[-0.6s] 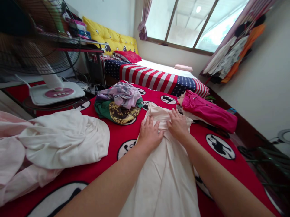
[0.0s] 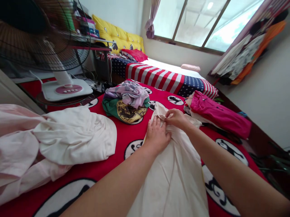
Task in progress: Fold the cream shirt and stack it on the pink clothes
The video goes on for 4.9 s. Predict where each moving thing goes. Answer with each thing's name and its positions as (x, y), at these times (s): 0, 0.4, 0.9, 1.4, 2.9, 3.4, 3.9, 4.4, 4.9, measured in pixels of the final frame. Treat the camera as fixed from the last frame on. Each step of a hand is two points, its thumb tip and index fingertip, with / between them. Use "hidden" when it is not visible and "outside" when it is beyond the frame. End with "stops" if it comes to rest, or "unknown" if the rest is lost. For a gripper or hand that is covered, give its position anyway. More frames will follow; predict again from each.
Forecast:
cream shirt with yellow lettering: (174, 163) (172, 161) (172, 168) (167, 189) outside (173, 174) (174, 174) (168, 174) (166, 170)
left hand: (170, 132)/(166, 120) (171, 132)/(167, 122) (167, 129)/(166, 122) (161, 124)/(163, 118) (182, 164)/(174, 153) (169, 142)/(164, 128) (173, 143)/(179, 135) (195, 145)/(197, 146) (188, 134)/(194, 134)
right hand: (165, 119)/(166, 118) (163, 109)/(163, 104) (175, 135)/(174, 125) outside/(192, 201) (271, 216)/(214, 186) (199, 155)/(202, 140) (197, 155)/(194, 145) (196, 156)/(186, 148) (194, 157)/(186, 148)

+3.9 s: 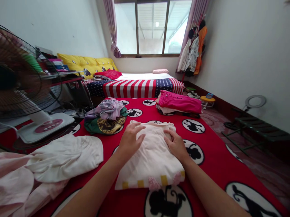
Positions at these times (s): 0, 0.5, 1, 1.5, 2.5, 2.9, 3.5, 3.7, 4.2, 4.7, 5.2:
left hand: (144, 135)/(147, 128) (163, 130)/(166, 131) (158, 125)/(162, 123) (168, 126)/(168, 117) (160, 153)/(158, 138) (162, 158)/(164, 144) (148, 197)/(157, 181) (156, 211)/(160, 196) (163, 165)/(162, 146) (159, 153)/(153, 136) (149, 140)/(145, 130)
right hand: (165, 136)/(163, 131) (164, 138)/(158, 135) (164, 139)/(158, 135) (166, 139)/(161, 131) (172, 135)/(171, 127) (172, 134)/(168, 128) (179, 187)/(173, 176) (180, 194)/(177, 202) (169, 155)/(165, 150) (160, 140)/(162, 129) (162, 135)/(168, 125)

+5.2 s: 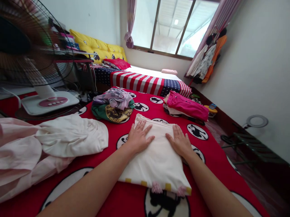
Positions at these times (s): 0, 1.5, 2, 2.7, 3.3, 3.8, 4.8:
left hand: (154, 136)/(151, 125) (159, 153)/(157, 134) (160, 159)/(158, 152) (159, 134)/(157, 124) (160, 135)/(157, 124) (160, 135)/(157, 124) (141, 116)/(142, 112)
right hand: (167, 134)/(173, 126) (166, 154)/(169, 140) (166, 154)/(169, 140) (155, 141)/(158, 128) (185, 124)/(182, 124) (180, 129)/(179, 130) (150, 175)/(141, 167)

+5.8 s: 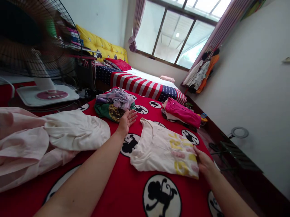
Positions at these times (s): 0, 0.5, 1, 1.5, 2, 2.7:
cream shirt with yellow lettering: (164, 149) (174, 142) (179, 87) (182, 111) (185, 111) (185, 111)
left hand: (128, 109)/(135, 110) (140, 115)/(141, 116) (140, 116)/(142, 117) (141, 116)/(143, 118) (143, 121)/(144, 120) (133, 113)/(135, 107)
right hand: (189, 141)/(185, 145) (194, 123)/(193, 119) (196, 71)/(198, 69) (198, 116)/(202, 115) (153, 135)/(154, 130) (142, 144)/(141, 143)

